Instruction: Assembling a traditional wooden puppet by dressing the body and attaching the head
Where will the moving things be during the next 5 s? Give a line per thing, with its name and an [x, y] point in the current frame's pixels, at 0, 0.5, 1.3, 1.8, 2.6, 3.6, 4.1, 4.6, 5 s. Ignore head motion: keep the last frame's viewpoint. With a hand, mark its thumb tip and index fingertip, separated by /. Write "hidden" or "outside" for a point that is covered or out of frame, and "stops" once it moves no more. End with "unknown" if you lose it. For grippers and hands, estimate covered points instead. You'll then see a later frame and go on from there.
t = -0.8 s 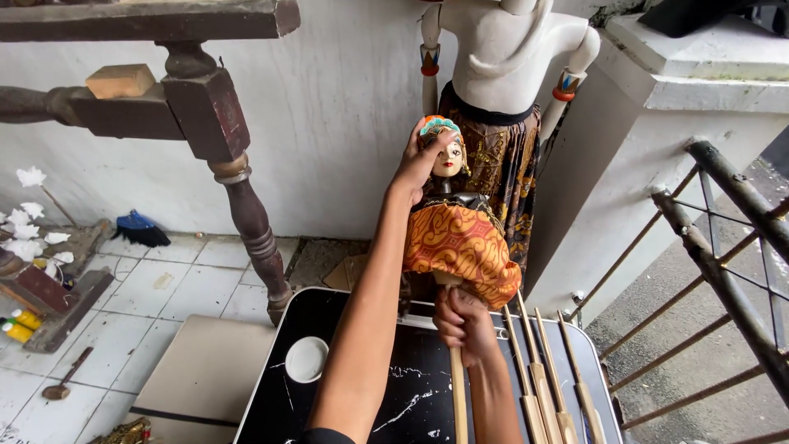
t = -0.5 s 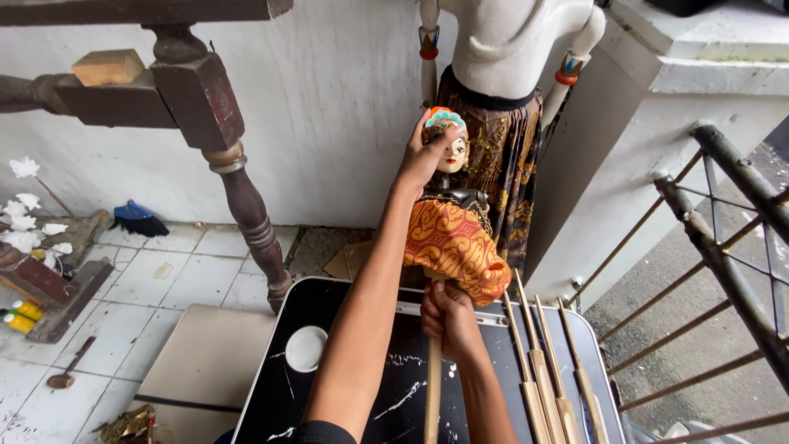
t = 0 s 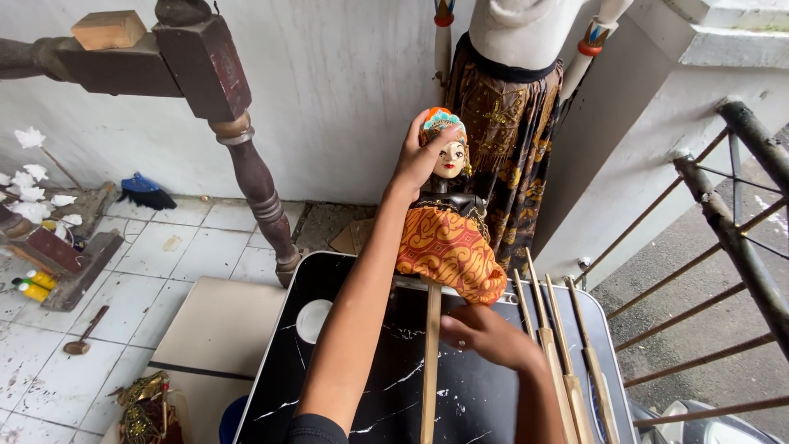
wooden rod puppet with orange batik skirt: [446, 229] [435, 249] [446, 259] [462, 256] [475, 241] [472, 261] [457, 260] [441, 243] [423, 244]
left hand: [464, 121]/[430, 108] [456, 128]/[423, 117] [466, 132]/[445, 106] [481, 171]/[449, 141] [396, 312]/[414, 282] [388, 304]/[392, 291] [425, 169]/[434, 192] [394, 141]/[405, 169] [380, 142]/[383, 173]
right hand: [438, 322]/[441, 336] [439, 346]/[434, 342] [474, 214]/[470, 217] [500, 199]/[496, 197] [513, 198]/[501, 190] [525, 185]/[506, 180] [484, 176]/[477, 188] [467, 257]/[472, 243] [517, 260]/[507, 251]

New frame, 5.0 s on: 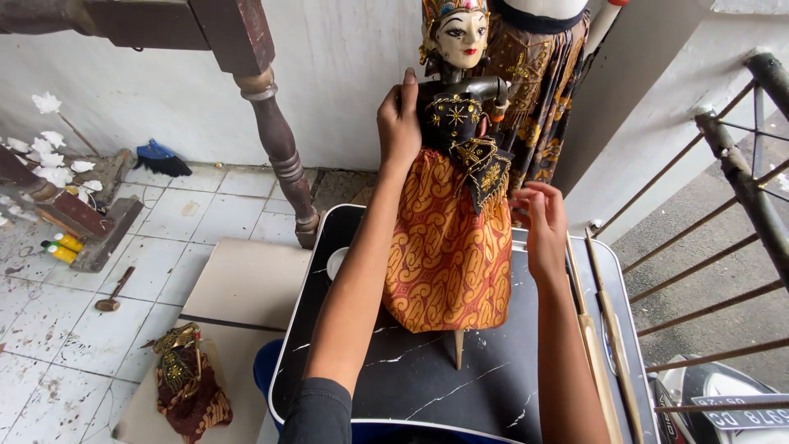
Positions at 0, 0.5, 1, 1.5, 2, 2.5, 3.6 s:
wooden rod puppet with orange batik skirt: [450, 179] [440, 179] [439, 180] [441, 183] [445, 185] [437, 181] [414, 166]
left hand: [412, 78]/[413, 111] [401, 79]/[404, 112] [404, 85]/[412, 111] [408, 87]/[414, 113] [417, 87]/[423, 113] [402, 85]/[414, 109] [368, 63]/[372, 100]
right hand: [538, 193]/[528, 187] [517, 199]/[515, 173] [455, 207]/[469, 228] [485, 208]/[517, 167] [464, 200]/[467, 208] [480, 249]/[481, 255] [473, 219]/[467, 198]

